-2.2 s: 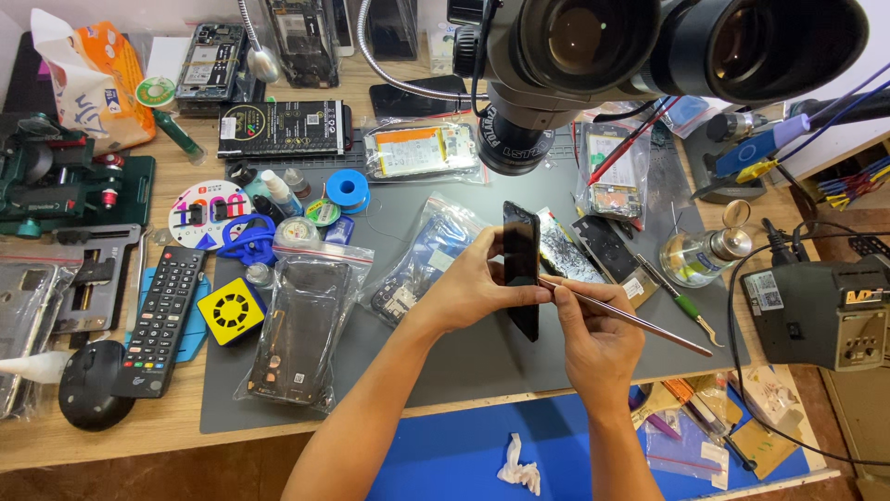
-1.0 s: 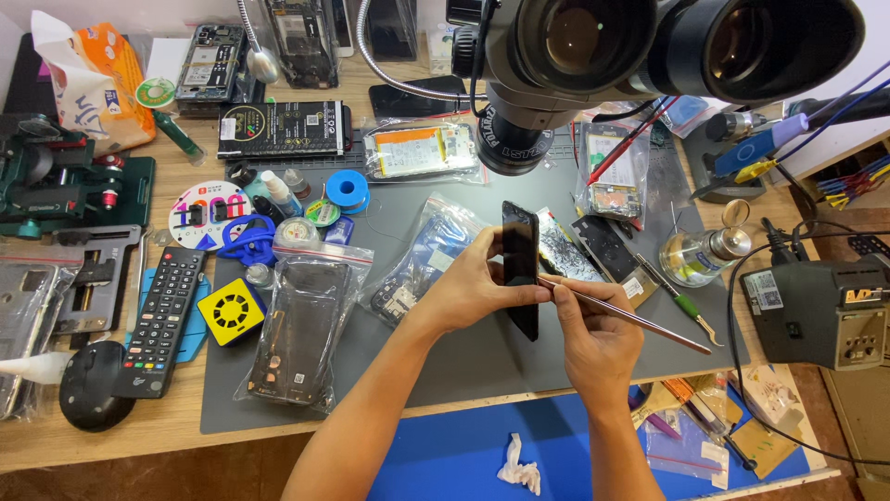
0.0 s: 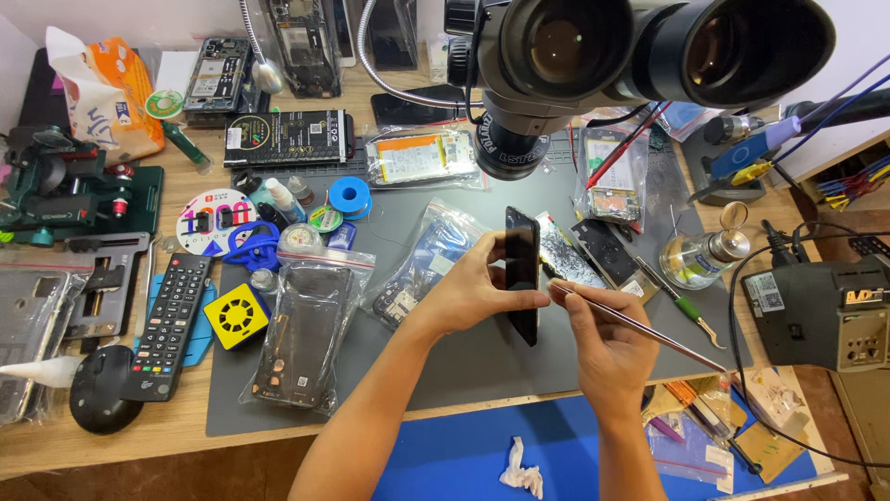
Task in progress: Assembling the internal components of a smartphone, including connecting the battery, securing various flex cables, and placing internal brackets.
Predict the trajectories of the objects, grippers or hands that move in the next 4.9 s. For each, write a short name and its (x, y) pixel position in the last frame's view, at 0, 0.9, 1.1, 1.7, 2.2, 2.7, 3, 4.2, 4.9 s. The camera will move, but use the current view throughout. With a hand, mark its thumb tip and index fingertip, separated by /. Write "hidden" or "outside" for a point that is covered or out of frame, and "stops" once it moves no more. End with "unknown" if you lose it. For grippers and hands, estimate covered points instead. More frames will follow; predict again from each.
opened smartphone with exposed battery: (523, 274) (522, 313) (502, 317) (463, 309) (473, 315) (483, 322) (486, 323) (494, 327) (494, 328)
long metal tweezers: (636, 324) (625, 347) (606, 342) stops
zip bag with phone cover and orange flex cables: hidden (576, 8) (576, 8) (576, 8) (642, 1) (679, 66) (682, 56) (633, 231) (618, 245)
left hand: (547, 302)/(529, 244) (514, 299)/(534, 284) (511, 318)/(507, 287) (468, 303)/(450, 276) (488, 322)/(469, 296) (497, 328)/(486, 298) (499, 329)/(489, 296) (510, 336)/(507, 301) (511, 336)/(508, 302)
right hand: (573, 296)/(578, 292) (621, 350)/(620, 326) (662, 242)/(658, 213) (564, 10)/(569, 17) (667, 2)/(643, 16) (671, 35)/(660, 17) (667, 50)/(656, 33) (671, 229)/(662, 248) (653, 243)/(644, 264)

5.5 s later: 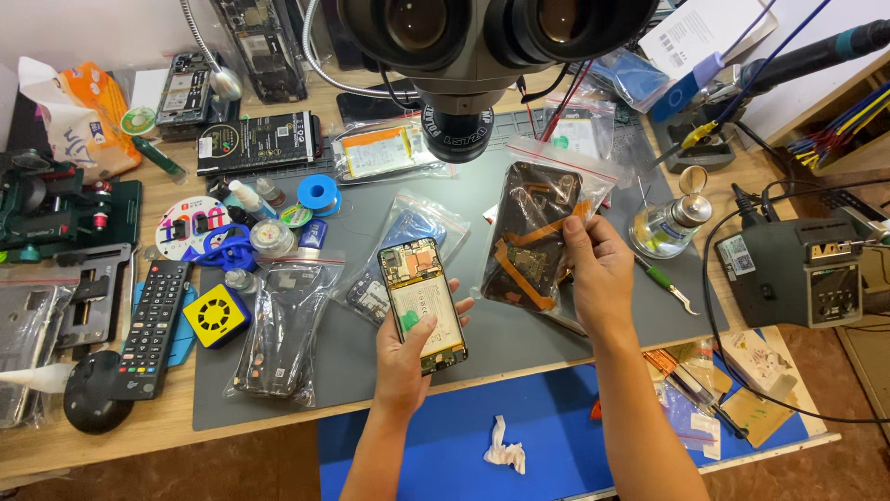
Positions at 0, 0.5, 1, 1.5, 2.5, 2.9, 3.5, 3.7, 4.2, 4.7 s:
opened smartphone with exposed battery: (423, 306) (422, 305) (421, 306) (420, 306) (420, 311) (432, 309) (428, 305) (427, 305) (440, 311) (433, 310)
zip bag with phone cover and orange flex cables: (537, 231) (528, 242) (526, 247) (521, 252) (489, 298) (445, 283) stops
left hand: (434, 316)/(428, 272) (436, 318)/(431, 278) (433, 321)/(428, 277) (430, 324)/(427, 279) (413, 333)/(433, 283) (420, 335)/(433, 294) (421, 331)/(432, 287) (421, 327)/(436, 288) (434, 336)/(454, 315) (426, 336)/(450, 291)
right hand: (572, 221)/(566, 239) (559, 228)/(552, 247) (557, 233)/(548, 252) (554, 235)/(544, 255) (511, 263)/(512, 272) (455, 344)/(473, 356) (417, 352)/(453, 349) (416, 348)/(451, 345) (430, 327)/(460, 329) (455, 276)/(464, 298)

